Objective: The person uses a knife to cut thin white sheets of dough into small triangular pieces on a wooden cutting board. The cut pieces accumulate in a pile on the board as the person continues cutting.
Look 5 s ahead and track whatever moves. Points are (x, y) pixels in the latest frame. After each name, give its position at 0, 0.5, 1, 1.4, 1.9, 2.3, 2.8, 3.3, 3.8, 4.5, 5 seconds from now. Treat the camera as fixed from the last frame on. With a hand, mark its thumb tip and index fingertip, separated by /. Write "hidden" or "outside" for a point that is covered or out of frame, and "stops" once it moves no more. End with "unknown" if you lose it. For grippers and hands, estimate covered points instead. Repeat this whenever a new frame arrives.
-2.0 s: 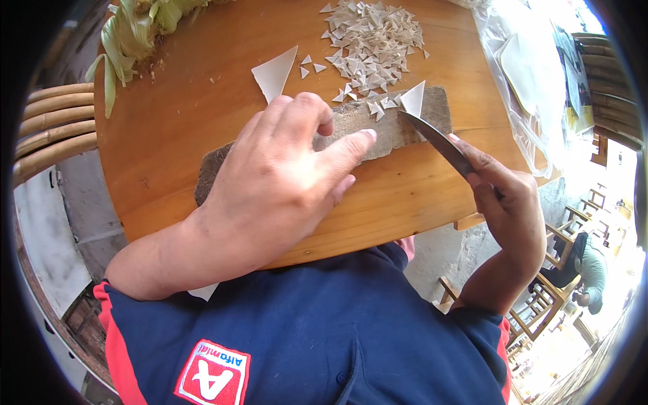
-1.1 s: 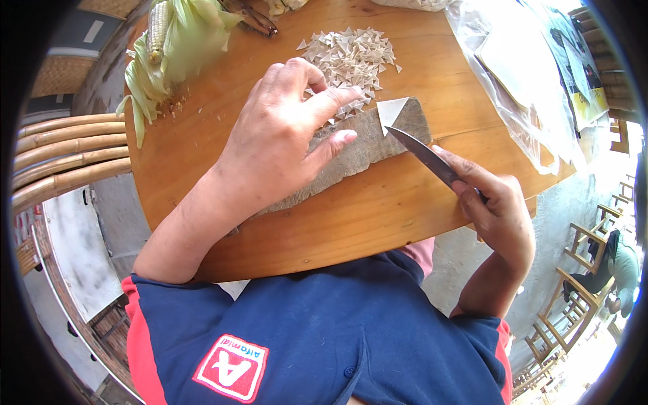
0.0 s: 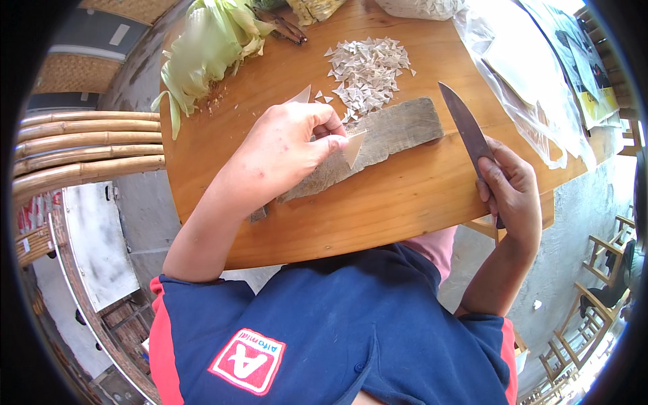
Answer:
kitchen knife: (477, 147) (387, 164) (389, 159) (388, 157) (421, 175) (417, 163) (405, 155) (419, 155) (437, 154) (425, 152) (440, 173)
medium white dough triangle: (353, 146) (357, 146) (363, 144) (365, 143) (367, 138) stops
small white dough triangle: hidden hidden hidden hidden hidden (364, 154) (360, 150) (360, 150) (359, 148) (349, 158) (349, 158)
left hand: (341, 142)/(334, 141) (338, 180)/(346, 155) (339, 187)/(352, 153) (339, 190)/(353, 152) (341, 191)/(356, 151) (339, 192)/(358, 161) (331, 196)/(358, 160) (332, 196)/(357, 159) (334, 197)/(359, 159) (335, 195)/(360, 161) (338, 194)/(355, 166)
right hand: (478, 161)/(468, 136) (433, 200)/(395, 154) (442, 199)/(392, 155) (437, 213)/(384, 150) (459, 212)/(423, 167) (463, 184)/(417, 151) (465, 151)/(403, 137) (471, 152)/(413, 138) (492, 166)/(431, 145) (479, 157)/(419, 137) (484, 190)/(430, 157)

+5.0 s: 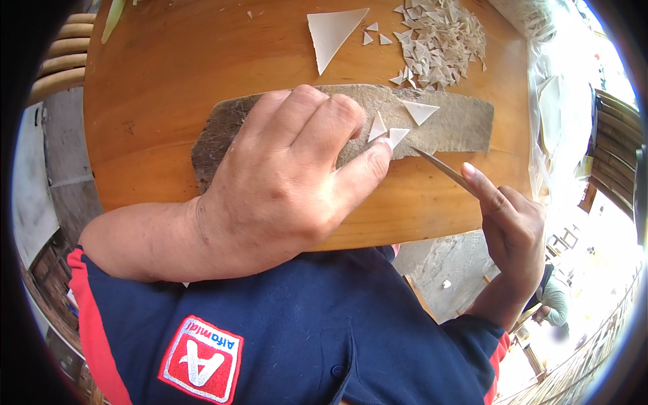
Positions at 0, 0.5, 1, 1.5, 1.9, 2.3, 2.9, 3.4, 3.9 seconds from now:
kitchen knife: (456, 177) (435, 175) (429, 173) (426, 169) (441, 189) (438, 185) (433, 176) (449, 187) (436, 163)
left hand: (335, 167)/(384, 144) (335, 170)/(389, 140) (335, 172)/(388, 140) (331, 170)/(391, 137) (328, 166)/(389, 135) (333, 166)/(384, 143) (337, 168)/(385, 145) (333, 164)/(385, 140) (335, 132)/(377, 109)
right hand: (486, 209)/(464, 163) (462, 214)/(441, 163) (450, 225)/(434, 163) (451, 227)/(436, 160) (462, 235)/(450, 178) (466, 231)/(448, 174) (470, 226)/(444, 170) (474, 225)/(453, 174) (470, 202)/(449, 157)

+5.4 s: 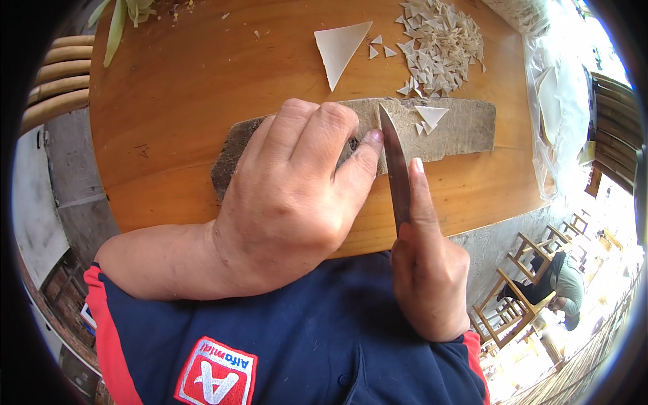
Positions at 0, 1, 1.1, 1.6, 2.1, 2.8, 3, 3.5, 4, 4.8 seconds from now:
kitchen knife: (399, 177) (423, 179) (422, 178) (424, 174) (425, 176) (449, 190) (449, 190) (457, 192) (437, 179) (461, 184)
left hand: (345, 170)/(373, 132) (336, 179)/(365, 148) (335, 181)/(366, 148) (331, 185)/(366, 149) (332, 184)/(365, 149) (340, 177)/(372, 139) (351, 171)/(390, 127) (354, 187)/(388, 141) (343, 181)/(384, 143) (346, 174)/(383, 137)
right hand: (414, 241)/(414, 163) (453, 214)/(433, 169) (453, 212)/(432, 168) (456, 211)/(431, 161) (456, 219)/(430, 161) (471, 227)/(456, 183) (474, 229)/(460, 188) (479, 231)/(468, 187) (458, 223)/(443, 163) (473, 222)/(465, 181)

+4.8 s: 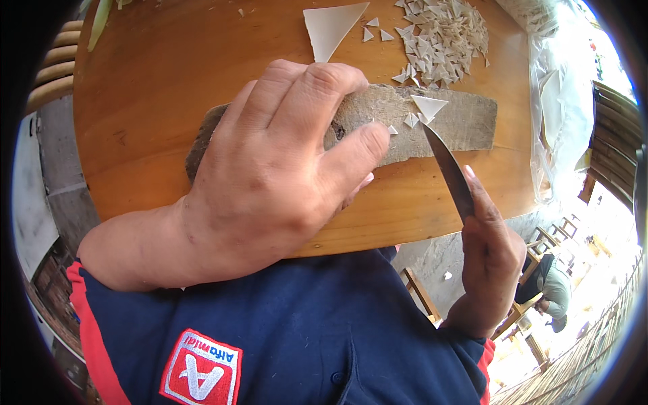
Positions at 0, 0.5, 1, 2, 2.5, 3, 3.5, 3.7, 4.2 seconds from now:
kitchen knife: (455, 180) (455, 125) (493, 144) (447, 134) (442, 154) (466, 178) (516, 245) (457, 193) (411, 162)
medium white dough triangle: (428, 105) (428, 104) (429, 99) (383, 109) (380, 122) (391, 125) (393, 128) (392, 126) (380, 111)
left hand: (334, 165)/(374, 126) (327, 134)/(358, 98) (408, 103)/(416, 78) (359, 111)/(367, 96) (341, 176)/(373, 129) (336, 202)/(363, 150) (332, 198)/(366, 148) (332, 196)/(366, 144) (329, 179)/(363, 128)
right hand: (464, 220)/(458, 178) (475, 166)/(465, 122) (497, 170)/(502, 131) (469, 153)/(449, 106) (458, 193)/(453, 137) (463, 217)/(477, 157) (521, 247)/(544, 201) (455, 228)/(475, 170) (423, 210)/(416, 146)

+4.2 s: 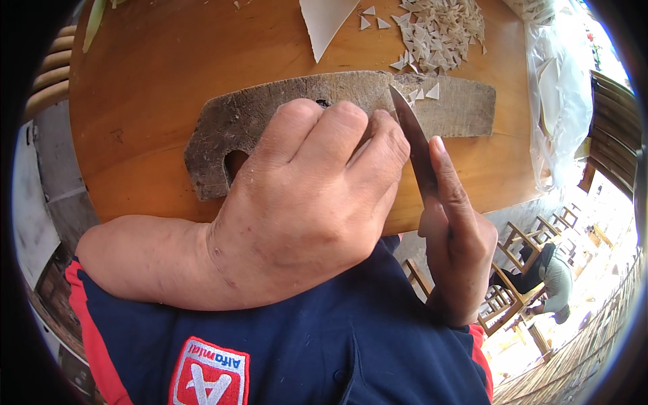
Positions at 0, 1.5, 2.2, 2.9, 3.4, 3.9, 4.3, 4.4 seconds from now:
kitchen knife: (422, 160) (429, 172) (415, 163) (437, 172) (438, 180) (437, 141) (430, 143) (429, 143)
medium white dough triangle: (395, 115) (415, 101) stops
left hand: (349, 180)/(379, 132) (354, 191)/(386, 141) (348, 189)/(378, 134) (349, 194)/(377, 136) (350, 185)/(384, 128) (342, 190)/(386, 138) (346, 186)/(387, 137) (348, 184)/(388, 136)
right hand: (435, 203)/(427, 145) (445, 224)/(442, 160) (437, 224)/(424, 158) (450, 219)/(441, 163) (455, 223)/(444, 165) (482, 176)/(450, 134) (481, 175)/(443, 137) (481, 174)/(444, 136)

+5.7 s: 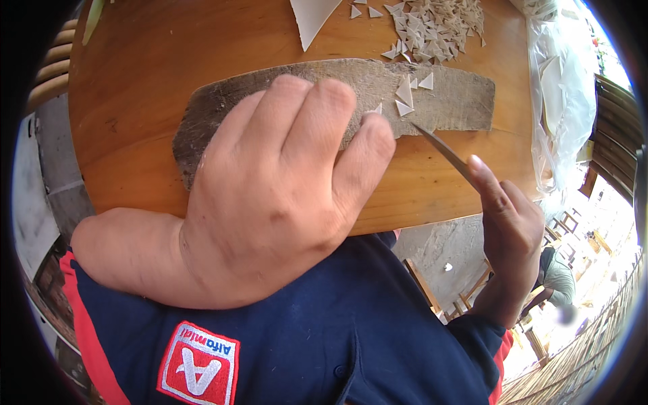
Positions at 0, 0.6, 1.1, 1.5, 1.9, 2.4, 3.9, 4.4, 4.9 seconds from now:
kitchen knife: (459, 165) (456, 168) (463, 166) (444, 163) (440, 155) (439, 153) (493, 157) (486, 118) (486, 118)
medium white dough triangle: (405, 92) (405, 92) (405, 92) (405, 92) (405, 92) (405, 92) (395, 94) (392, 102) (390, 36)
small white dough triangle: (403, 108) (403, 108) (403, 108) (402, 111) (404, 115) (403, 110) (383, 112) stops
left hand: (332, 172)/(380, 113) (350, 164)/(400, 106) (351, 169)/(395, 114) (343, 162)/(397, 117) (345, 157)/(395, 115) (342, 153)/(392, 113) (370, 94)/(379, 78) (361, 95)/(370, 85) (330, 26)/(340, 21)
right hand: (481, 201)/(460, 154) (476, 208)/(465, 162) (476, 211)/(467, 162) (466, 211)/(452, 158) (468, 206)/(450, 150) (473, 210)/(450, 153) (479, 191)/(493, 143) (499, 174)/(514, 139) (403, 123)/(402, 131)

